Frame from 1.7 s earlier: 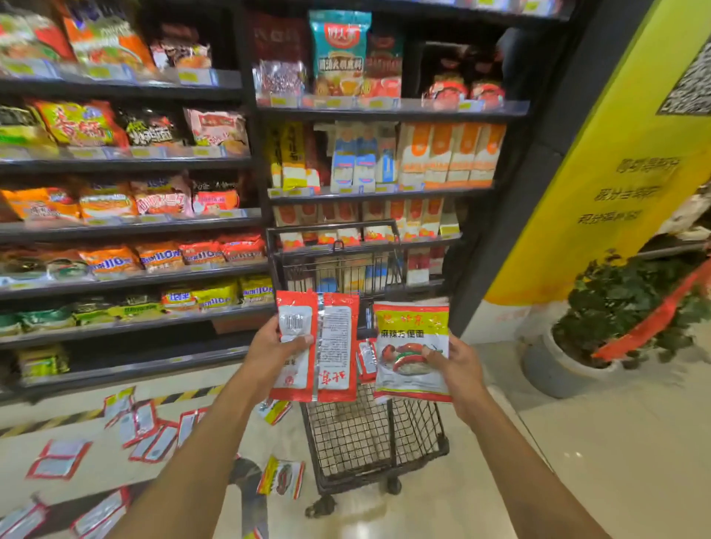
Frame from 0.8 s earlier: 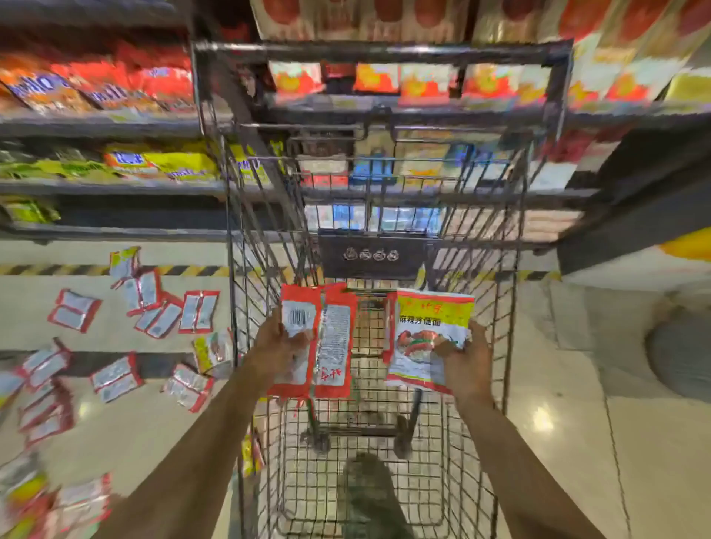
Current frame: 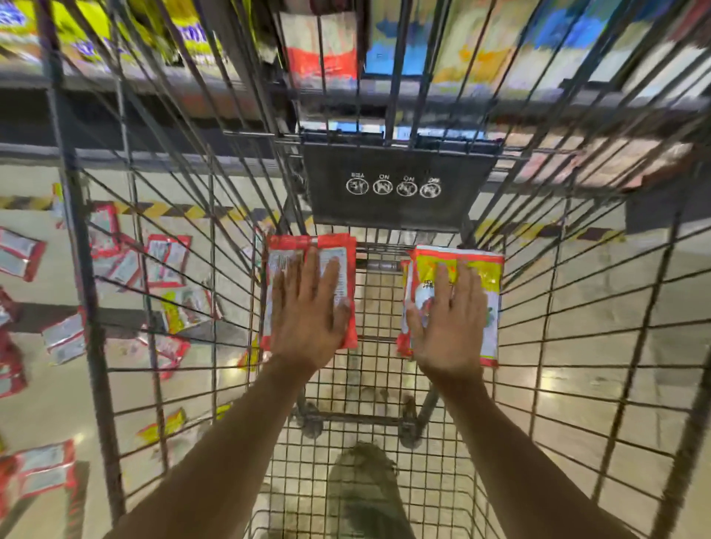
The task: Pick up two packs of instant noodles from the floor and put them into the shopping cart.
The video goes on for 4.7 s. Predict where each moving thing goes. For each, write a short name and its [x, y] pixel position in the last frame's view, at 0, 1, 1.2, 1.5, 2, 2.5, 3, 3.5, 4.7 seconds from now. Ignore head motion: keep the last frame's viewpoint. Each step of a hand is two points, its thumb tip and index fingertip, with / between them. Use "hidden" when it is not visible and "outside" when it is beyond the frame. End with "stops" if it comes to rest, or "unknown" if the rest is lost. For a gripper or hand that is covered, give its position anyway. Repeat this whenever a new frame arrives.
red-edged white noodle pack: [311, 291] [315, 262] stops
yellow and white noodle pack: [455, 306] [463, 269] stops
red-edged white noodle pack: [44, 468] [44, 468] [44, 468] [44, 468] [44, 468] [44, 468] [44, 468] [44, 468] [7, 507]
left hand: [345, 297]/[331, 258] outside unknown
right hand: [416, 301]/[447, 269] outside/[347, 270] unknown

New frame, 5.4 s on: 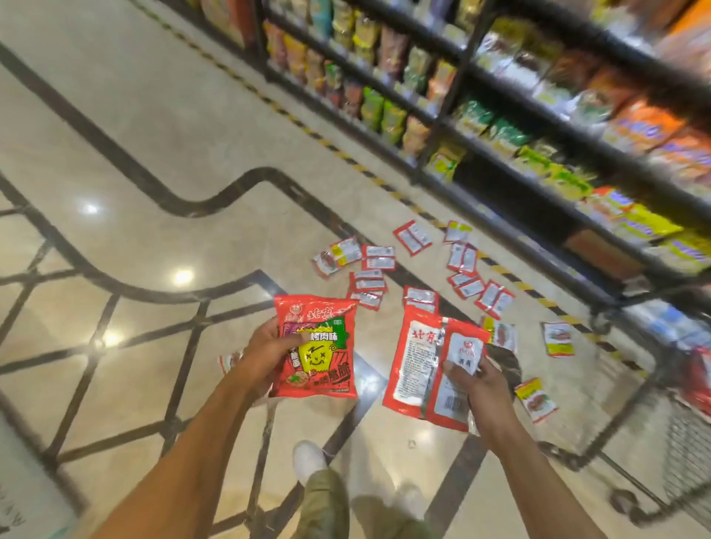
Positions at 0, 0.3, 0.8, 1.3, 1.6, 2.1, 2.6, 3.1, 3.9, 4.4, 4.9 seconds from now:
red noodle pack with yellow cartoon face: [314, 346] [497, 417] outside outside outside outside outside outside stops
red-edged white noodle pack: [435, 368] [632, 467] outside outside outside outside outside outside outside stops
left hand: [310, 347]/[309, 331] [508, 424]/[485, 373] outside outside outside outside outside outside outside outside outside
right hand: [445, 368]/[448, 359] [669, 481]/[651, 458] outside outside outside outside outside outside outside outside outside

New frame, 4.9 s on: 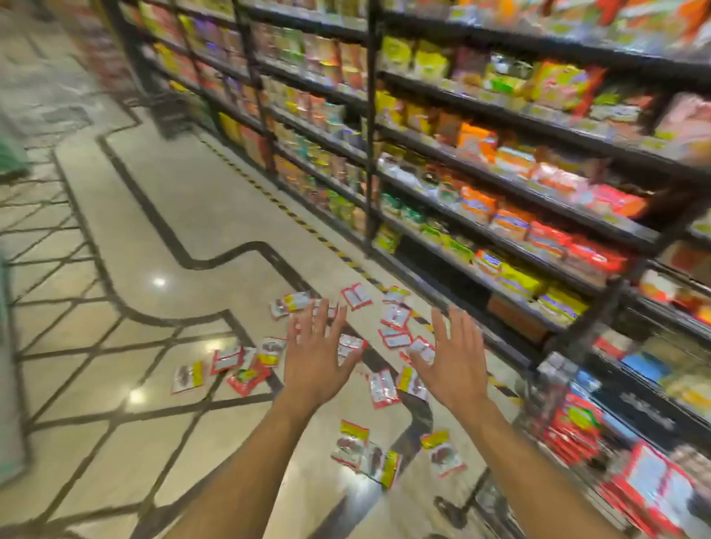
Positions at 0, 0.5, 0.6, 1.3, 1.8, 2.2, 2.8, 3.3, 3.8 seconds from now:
yellow and white noodle pack: [188, 377] [188, 377] [188, 377] [188, 377] [188, 377] [190, 375] [168, 356] [100, 274] [52, 207]
red-edged white noodle pack: [227, 359] [227, 359] [227, 359] [227, 359] [227, 359] [224, 360] [210, 348] [165, 260] [141, 195]
left hand: [359, 346]/[342, 306] [145, 347]/[123, 317] [124, 333]/[102, 305] [139, 282]/[134, 276] [183, 343]/[179, 335] [183, 380]/[188, 366] [166, 358]/[161, 356] [97, 276]/[98, 270] [51, 213]/[49, 208]
right hand: [408, 345]/[435, 313] [218, 327]/[243, 290] [196, 318]/[217, 281] [162, 276]/[183, 270] [199, 337]/[209, 327] [222, 360]/[226, 347] [203, 344]/[211, 342] [159, 256]/[163, 254] [142, 199]/[144, 191]

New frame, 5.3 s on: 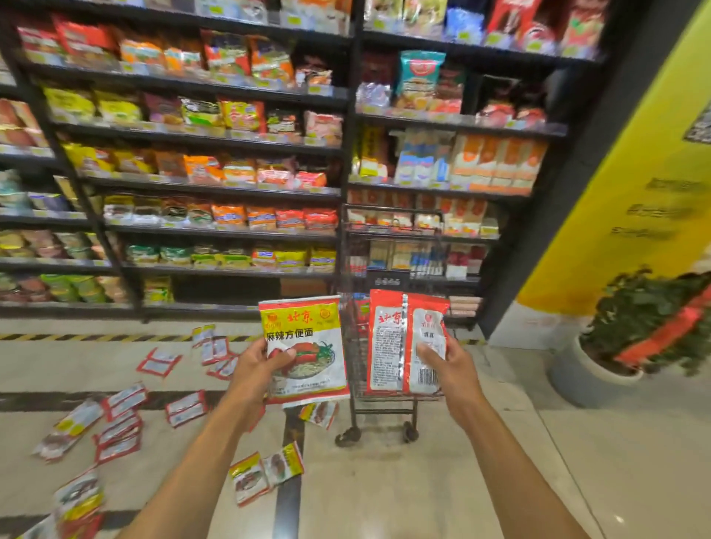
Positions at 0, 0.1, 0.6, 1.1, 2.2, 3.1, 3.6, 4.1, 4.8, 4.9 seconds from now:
yellow and white noodle pack: [304, 350] [340, 343] [396, 308] [390, 270] [368, 302] [364, 299] [363, 303] [363, 303] hidden hidden
red-edged white noodle pack: [407, 342] [440, 340] [480, 321] [459, 285] [411, 308] [412, 312] [412, 308] [412, 308] hidden hidden
left hand: [296, 353]/[292, 344] [334, 344]/[329, 334] [391, 305]/[388, 297] [385, 269]/[384, 265] [366, 300]/[365, 299] [378, 302]/[369, 293] [367, 275]/[356, 262] [258, 335]/[225, 324] outside outside
right hand: [416, 347]/[420, 334] [453, 344]/[455, 332] [494, 318]/[496, 311] [466, 278]/[468, 275] [415, 293]/[418, 297] [400, 302]/[408, 299] [387, 268]/[392, 257] [305, 302]/[307, 274] [77, 375]/[86, 336] [43, 381]/[57, 345]

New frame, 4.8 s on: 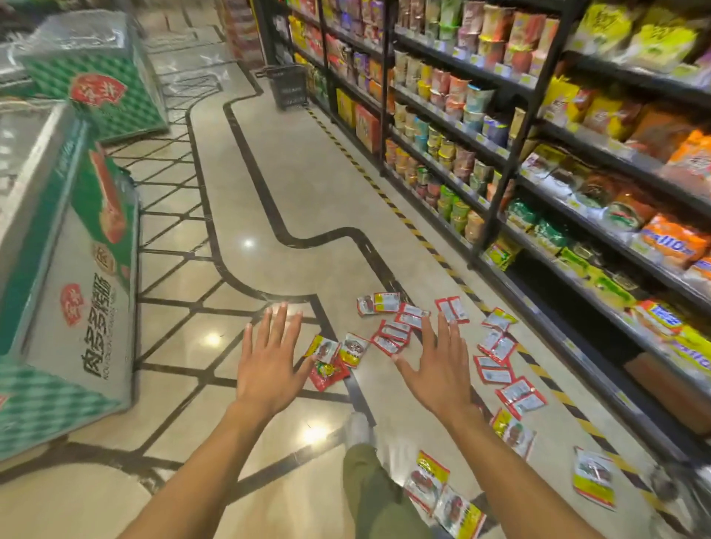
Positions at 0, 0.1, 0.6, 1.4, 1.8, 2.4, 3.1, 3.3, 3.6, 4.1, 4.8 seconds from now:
yellow and white noodle pack: [322, 349] [322, 349] [322, 349] [327, 350] [323, 354] [314, 334] [307, 222] [304, 199] [294, 180] [311, 221] outside
yellow and white noodle pack: [353, 349] [353, 349] [353, 349] [352, 348] [353, 352] [356, 338] [365, 235] [364, 215] [370, 194] [419, 266] outside
left hand: [315, 350]/[295, 311] [312, 317]/[294, 284] [319, 264]/[313, 251] [325, 346]/[329, 332] [319, 352]/[322, 342] [314, 331]/[310, 330] [310, 218]/[308, 216] [307, 196]/[304, 194] [298, 182]/[296, 177] [311, 228]/[318, 221] outside
right hand: [395, 352]/[427, 315] [377, 323]/[407, 295] [347, 274]/[370, 260] [346, 346]/[363, 342] [350, 346]/[357, 350] [355, 333]/[360, 331] [368, 224]/[371, 225] [369, 203]/[371, 205] [377, 182]/[379, 183] [430, 258]/[436, 260] outside

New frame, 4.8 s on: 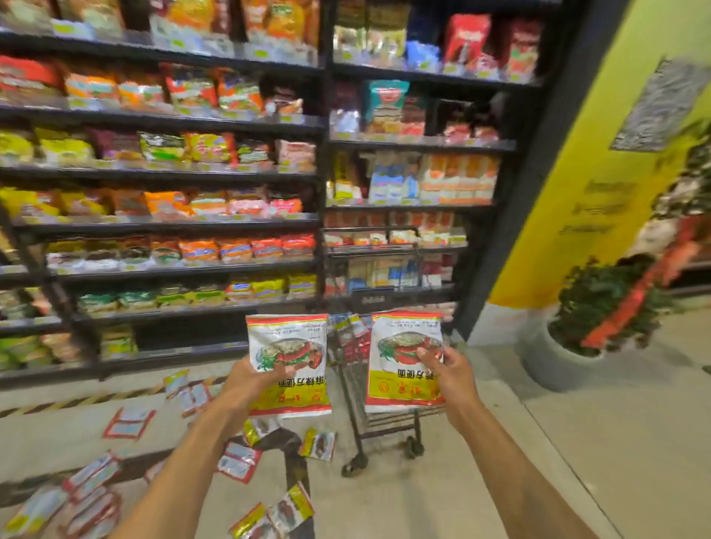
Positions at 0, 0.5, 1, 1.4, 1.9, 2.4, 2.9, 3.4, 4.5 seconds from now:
yellow and white noodle pack: [289, 365] [408, 314] [390, 287] [377, 288] [368, 296] [357, 310] [355, 313] [359, 287] hidden
yellow and white noodle pack: [404, 360] [497, 330] [453, 291] [424, 287] [406, 307] [400, 313] [400, 316] [393, 283] hidden
left hand: [297, 369]/[289, 362] [414, 320]/[404, 312] [397, 289]/[385, 291] [381, 290]/[369, 291] [372, 295]/[354, 300] [355, 312]/[339, 310] [363, 318]/[353, 314] [359, 297]/[347, 288] [61, 519]/outside
right hand: [416, 352]/[416, 348] [509, 325]/[506, 324] [462, 284]/[461, 284] [431, 280]/[432, 281] [412, 301]/[413, 300] [405, 305]/[405, 303] [396, 315]/[401, 309] [384, 284]/[385, 277] [165, 413]/[164, 378]

